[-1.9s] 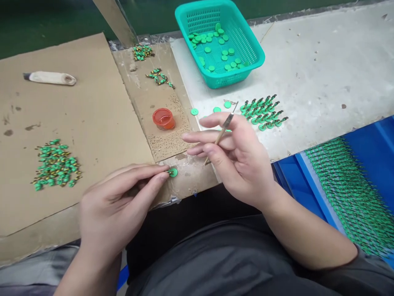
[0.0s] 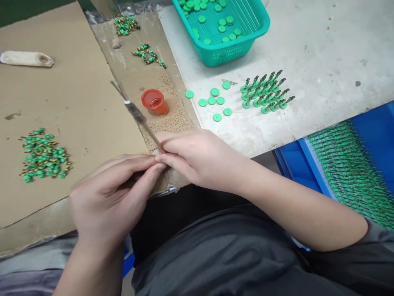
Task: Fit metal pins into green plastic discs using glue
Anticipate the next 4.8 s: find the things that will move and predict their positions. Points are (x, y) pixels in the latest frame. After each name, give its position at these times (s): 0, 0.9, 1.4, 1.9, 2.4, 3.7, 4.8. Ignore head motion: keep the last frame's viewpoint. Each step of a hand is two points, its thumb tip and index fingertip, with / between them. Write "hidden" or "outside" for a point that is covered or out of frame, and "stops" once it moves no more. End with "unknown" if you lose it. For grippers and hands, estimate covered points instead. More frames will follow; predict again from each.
wooden glue applicator with needle tip: (142, 123) (172, 134) (184, 134) (181, 147) (244, 134) (331, 168) (214, 173)
left hand: (161, 165)/(163, 163) (162, 165)/(165, 162) (161, 166)/(165, 163) (160, 168)/(163, 165) (113, 188)/(123, 185) (266, 86)/(250, 89) (179, 172)/(179, 171)
right hand: (153, 157)/(165, 170) (156, 161)/(165, 171) (158, 163)/(166, 172) (157, 165)/(161, 172) (194, 162)/(201, 171) (310, 176)/(302, 187) (218, 211)/(238, 231)

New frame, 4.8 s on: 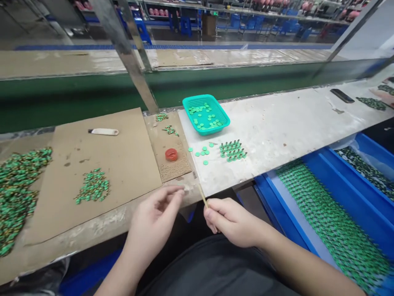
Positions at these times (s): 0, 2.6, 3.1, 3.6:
wooden glue applicator with needle tip: (202, 192) (179, 145) (176, 145) (180, 171)
right hand: (203, 213)/(214, 230) (164, 151)/(167, 158) (162, 151)/(166, 157) (166, 173)/(168, 177)

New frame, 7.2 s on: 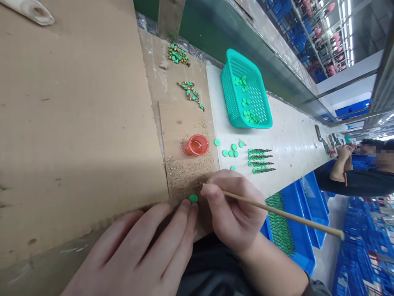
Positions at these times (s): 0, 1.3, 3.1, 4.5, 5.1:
wooden glue applicator with needle tip: (271, 210) (267, 233) (281, 238) (238, 253) outside
green plastic disc: hidden (195, 199) (190, 199) (181, 212) (181, 212)
right hand: (210, 188)/(208, 200) (209, 209)/(205, 214) (238, 205)/(228, 202) (214, 237)/(213, 248) unknown

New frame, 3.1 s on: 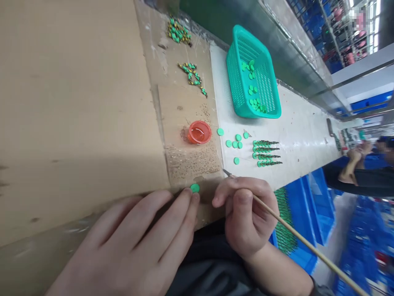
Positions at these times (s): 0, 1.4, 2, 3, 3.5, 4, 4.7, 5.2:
wooden glue applicator with needle tip: (292, 232) (243, 245) outside (276, 258) (216, 226) (280, 208) (285, 197) (248, 178)
green plastic disc: (195, 188) (185, 201) (185, 201) (185, 201) (189, 207) (196, 201) stops
green and gold metal pin: hidden hidden hidden (229, 273) (178, 217) (201, 208) (198, 203) (199, 205)
right hand: (244, 196)/(233, 192) (218, 227)/(217, 237) unknown

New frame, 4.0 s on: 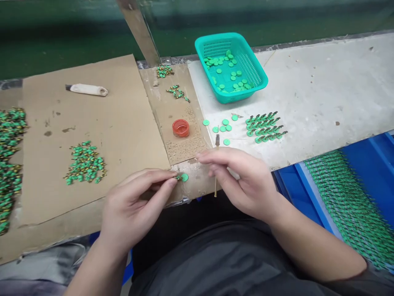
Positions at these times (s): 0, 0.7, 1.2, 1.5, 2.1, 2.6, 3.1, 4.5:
wooden glue applicator with needle tip: (217, 164) (222, 156) (216, 152) (203, 151) (175, 169) (204, 160) (196, 161) (288, 191)
green plastic disc: (184, 177) (184, 177) (186, 177) (186, 178) hidden hidden hidden (253, 142)
green and gold metal pin: (179, 177) (181, 176) (183, 178) (186, 179) hidden hidden hidden (256, 140)
left hand: (173, 181)/(178, 179) (177, 181)/(181, 178) (180, 184)/(186, 179) (180, 182)/(184, 178) (178, 181)/(181, 179) (179, 181)/(183, 178) (180, 181)/(183, 179) (259, 142)/(252, 142)
right hand: (212, 169)/(199, 163) (212, 169)/(210, 164) (194, 171)/(198, 181) (186, 171)/(190, 182) (182, 176)/(179, 183) (184, 178)/(185, 186) (181, 178)/(180, 186) (269, 199)/(265, 207)

